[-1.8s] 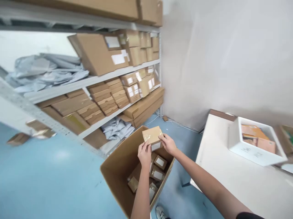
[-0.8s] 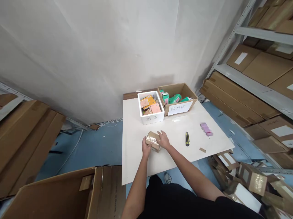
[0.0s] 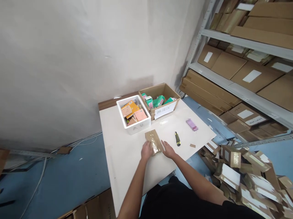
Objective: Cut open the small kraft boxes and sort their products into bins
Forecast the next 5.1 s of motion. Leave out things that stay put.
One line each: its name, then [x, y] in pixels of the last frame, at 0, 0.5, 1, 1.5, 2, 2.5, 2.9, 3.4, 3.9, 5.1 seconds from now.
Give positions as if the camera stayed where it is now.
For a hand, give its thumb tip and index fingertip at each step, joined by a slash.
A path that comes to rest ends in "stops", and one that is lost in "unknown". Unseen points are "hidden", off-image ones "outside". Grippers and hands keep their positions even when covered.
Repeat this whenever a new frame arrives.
small kraft box: [154, 142] [158, 144] [161, 145] [160, 145] [160, 145] [163, 145] [160, 144] stops
black and yellow utility knife: [178, 139] [178, 139] [168, 139] [157, 138] [161, 144] [179, 148] [169, 132] [176, 142] [175, 142] [171, 140]
left hand: [152, 148]/[151, 141] [159, 149]/[152, 138] [163, 151]/[154, 141] [163, 151]/[156, 141] [161, 151]/[156, 141] [162, 149]/[159, 140] [163, 150]/[156, 145] [163, 150]/[161, 143] [162, 149]/[162, 143] [161, 152]/[161, 142]
right hand: [164, 150]/[161, 140] [180, 139]/[180, 136] unknown

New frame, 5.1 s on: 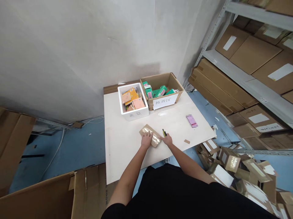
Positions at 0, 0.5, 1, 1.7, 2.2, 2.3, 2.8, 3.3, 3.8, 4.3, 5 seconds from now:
small kraft box: [151, 136] [149, 138] [149, 137] [150, 135] [137, 136] [138, 135] [127, 139] [136, 138] [139, 138] stops
black and yellow utility knife: [164, 133] [165, 140] [167, 142] [159, 132] [146, 140] [146, 139] [138, 140] [140, 132] [136, 129] [146, 141] [154, 132]
left hand: [152, 143]/[153, 133] [154, 142]/[150, 134] [156, 140]/[149, 134] [150, 145]/[146, 139] [139, 146]/[137, 139] [138, 146]/[136, 138] [124, 145]/[119, 138] [136, 142]/[131, 131] [140, 141]/[135, 132] [140, 141]/[134, 132] [143, 143]/[135, 136]
right hand: [159, 138]/[164, 137] [162, 135]/[165, 140] [163, 140]/[167, 144] [158, 127]/[157, 131] [144, 135]/[144, 138] [143, 134]/[143, 136] [134, 137]/[136, 139] [138, 134]/[140, 135] [137, 136]/[138, 133] [146, 145]/[147, 144] [148, 136]/[153, 135]

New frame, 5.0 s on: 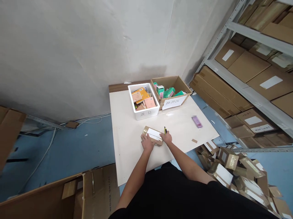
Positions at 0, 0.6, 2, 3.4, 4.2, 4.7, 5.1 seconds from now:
small kraft box: [153, 136] [151, 136] [159, 137] [149, 133] [153, 138] [161, 139] [163, 140]
black and yellow utility knife: [165, 131] [167, 139] [161, 124] [165, 137] [177, 132] stops
left hand: [155, 141]/[147, 135] [154, 141]/[152, 133] [150, 141]/[148, 139] [154, 138]/[150, 131] [155, 138]/[147, 134] [162, 138]/[155, 140] [161, 138]/[159, 142]
right hand: [160, 134]/[165, 134] [164, 133]/[166, 139] [159, 127]/[163, 126] [162, 134]/[165, 140] [179, 132]/[180, 131] [163, 137]/[165, 131] [165, 137]/[165, 131]

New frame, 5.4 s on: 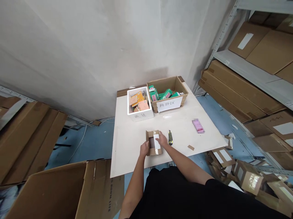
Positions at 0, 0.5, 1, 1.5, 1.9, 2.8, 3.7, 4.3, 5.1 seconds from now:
small kraft box: [154, 143] [154, 143] [157, 142] [158, 145] [156, 144] [150, 139] [142, 135] [136, 135] [137, 136]
translucent white wrapping sheet: [152, 143] [152, 143] [152, 143] [152, 143] [152, 143] [144, 134] [132, 130] [122, 131] [129, 134]
left hand: [147, 142]/[149, 146] [146, 144]/[145, 143] [156, 150]/[157, 150] [162, 156]/[160, 155] [161, 157]/[159, 154] [151, 151]/[150, 152] [142, 146]/[140, 146] [135, 145]/[133, 146] [137, 147]/[136, 148]
right hand: [155, 140]/[158, 132] [161, 137]/[159, 131] [161, 140]/[157, 137] [160, 137]/[156, 133] [158, 138]/[155, 128] [151, 149]/[148, 137] [143, 137]/[141, 132] [141, 130]/[139, 127] [139, 136]/[138, 130]

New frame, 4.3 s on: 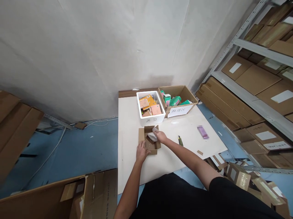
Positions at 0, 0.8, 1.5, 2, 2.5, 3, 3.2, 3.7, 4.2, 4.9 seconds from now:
small kraft box: [149, 140] [150, 141] [143, 142] [140, 140] stops
translucent white wrapping sheet: [153, 135] [150, 139] [159, 128] [159, 141] [167, 143] [164, 146] [165, 147] [163, 151] stops
peach illustrated product packet: hidden hidden hidden [163, 135] [163, 134] [161, 135] [164, 135] [169, 126] [174, 123] [173, 118]
left hand: [150, 151]/[148, 152] [151, 154]/[150, 154] [144, 154]/[142, 155] [142, 154]/[145, 150] [163, 144]/[162, 140] [159, 138]/[159, 139] [163, 136]/[162, 137] [172, 127]/[167, 124] [176, 125]/[170, 120] [178, 121]/[172, 116]
right hand: [156, 135]/[152, 131] [150, 142]/[148, 134] [165, 135]/[162, 127] [164, 151]/[165, 143] [173, 152]/[170, 148] [169, 148]/[165, 140] [171, 150]/[166, 142] [176, 129]/[173, 124] [185, 126]/[181, 120] [184, 123]/[180, 116]

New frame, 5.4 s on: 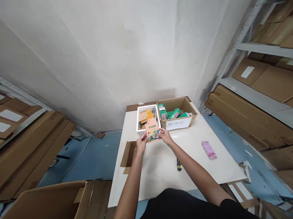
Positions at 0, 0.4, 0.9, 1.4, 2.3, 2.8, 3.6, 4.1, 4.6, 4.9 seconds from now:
small kraft box: [130, 156] [130, 156] [130, 156] [130, 156] [139, 159] [156, 153] outside outside outside hidden
translucent white wrapping sheet: [159, 168] [159, 168] [162, 167] [166, 169] [141, 161] [156, 151] [278, 216] outside outside hidden
peach illustrated product packet: [152, 130] [144, 124] [144, 124] [144, 124] [144, 124] [144, 124] hidden hidden hidden hidden
left hand: [149, 136]/[147, 131] [135, 129]/[133, 124] [153, 174]/[154, 167] [164, 169]/[167, 163] [137, 177]/[135, 169] [147, 171]/[148, 170] outside outside outside unknown
right hand: [157, 134]/[157, 129] [152, 128]/[153, 122] [172, 169]/[171, 165] [164, 162]/[163, 162] [135, 163]/[134, 162] [156, 173]/[155, 165] outside outside outside [221, 193]/[223, 180]

